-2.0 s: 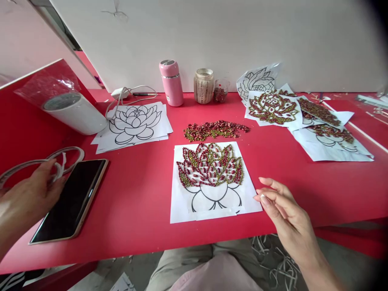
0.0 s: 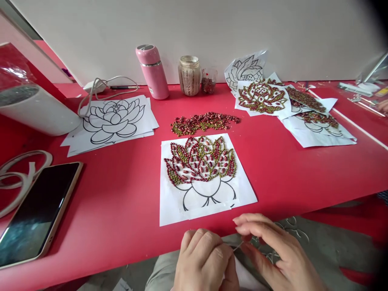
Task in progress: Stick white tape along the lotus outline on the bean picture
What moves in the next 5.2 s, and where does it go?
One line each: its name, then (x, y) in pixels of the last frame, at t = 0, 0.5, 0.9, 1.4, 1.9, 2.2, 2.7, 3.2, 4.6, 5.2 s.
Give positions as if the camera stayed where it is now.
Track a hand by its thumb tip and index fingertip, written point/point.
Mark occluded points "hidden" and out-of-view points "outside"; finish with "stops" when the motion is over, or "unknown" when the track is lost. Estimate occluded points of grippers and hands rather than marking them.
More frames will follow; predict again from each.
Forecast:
strip of white tape: (237, 247) (242, 242) (240, 210) (230, 206) (229, 203) (229, 202) (237, 203) (237, 203) (221, 207) (218, 207)
left hand: (223, 249)/(234, 257) (226, 247)/(237, 256) (222, 234)/(229, 219) (225, 224)/(231, 214) (231, 226)/(234, 208) (230, 221)/(232, 207) (229, 225)/(232, 205) (239, 226)/(235, 202) (235, 230)/(227, 208) (233, 228)/(225, 210)
right hand: (247, 243)/(240, 233) (251, 239)/(247, 237) (254, 210)/(252, 215) (244, 204)/(242, 211) (243, 202)/(240, 209) (243, 202)/(239, 208) (262, 194)/(258, 183) (256, 195)/(251, 185) (241, 198)/(240, 174) (235, 204)/(235, 177)

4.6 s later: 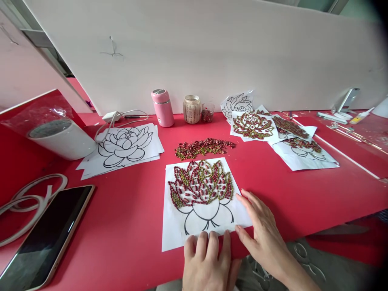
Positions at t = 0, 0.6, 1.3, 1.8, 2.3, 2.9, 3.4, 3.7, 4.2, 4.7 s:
right hand: (240, 221)/(238, 196) (234, 227)/(233, 199) (242, 224)/(233, 194) (240, 224)/(237, 197) (239, 224)/(237, 197) (239, 223)/(237, 197) (238, 223)/(237, 196) (239, 221)/(238, 195) (240, 223)/(238, 195) (237, 224)/(237, 197)

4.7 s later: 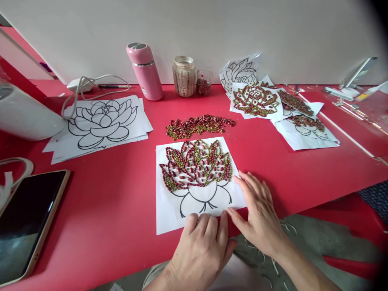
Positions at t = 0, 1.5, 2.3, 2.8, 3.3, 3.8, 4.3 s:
strip of white tape: (216, 212) (219, 211) (215, 213) (216, 214) (217, 213) (198, 220) (189, 222)
left hand: (233, 239)/(227, 214) (224, 232)/(222, 217) (221, 231)/(221, 217) (222, 232)/(221, 219) (222, 232)/(222, 217) (180, 249)/(182, 238) (177, 247)/(180, 233)
right hand: (234, 205)/(236, 179) (235, 211)/(231, 213) (247, 201)/(244, 198) (243, 206)/(238, 208) (237, 209)/(234, 212) (201, 219)/(192, 222) (195, 224)/(186, 226)

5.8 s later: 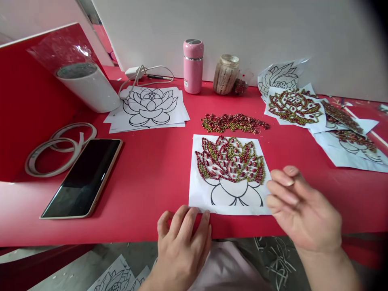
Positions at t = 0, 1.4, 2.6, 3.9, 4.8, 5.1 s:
strip of white tape: (232, 209) (215, 209) (229, 211) stops
right hand: (283, 185)/(283, 180) (226, 210)/(222, 220) (232, 212)/(230, 216) (247, 213)/(246, 212) stops

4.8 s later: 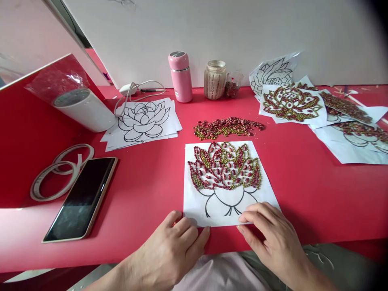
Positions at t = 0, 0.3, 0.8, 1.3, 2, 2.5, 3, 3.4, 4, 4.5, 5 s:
strip of white tape: (227, 221) (228, 221) (230, 220) (216, 222) (215, 222) (213, 221) (213, 220) (215, 220) (221, 221) (216, 220) (222, 221)
right hand: (243, 224)/(242, 224) (244, 224)/(242, 224) (253, 224)/(251, 218) (223, 229)/(220, 237) (224, 220)/(224, 231) (221, 223)/(219, 233) (222, 222)/(220, 231) (224, 222)/(222, 233) (229, 222)/(228, 230) (229, 230)/(225, 235) (279, 223)/(275, 219)

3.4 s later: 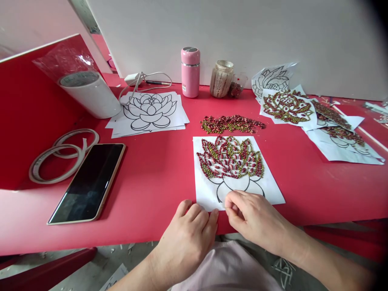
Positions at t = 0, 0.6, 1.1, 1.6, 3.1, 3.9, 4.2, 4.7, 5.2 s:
left hand: (215, 227)/(219, 215) (213, 227)/(220, 213) (213, 222)/(222, 213) (210, 224)/(220, 215) (212, 224)/(214, 207) stops
right hand: (232, 206)/(232, 214) (238, 205)/(238, 210) (237, 212)/(234, 217) (282, 205)/(279, 201) (226, 202)/(221, 197) (268, 179)/(270, 176) (256, 191)/(254, 185) (223, 201)/(224, 206) (223, 201)/(223, 205)

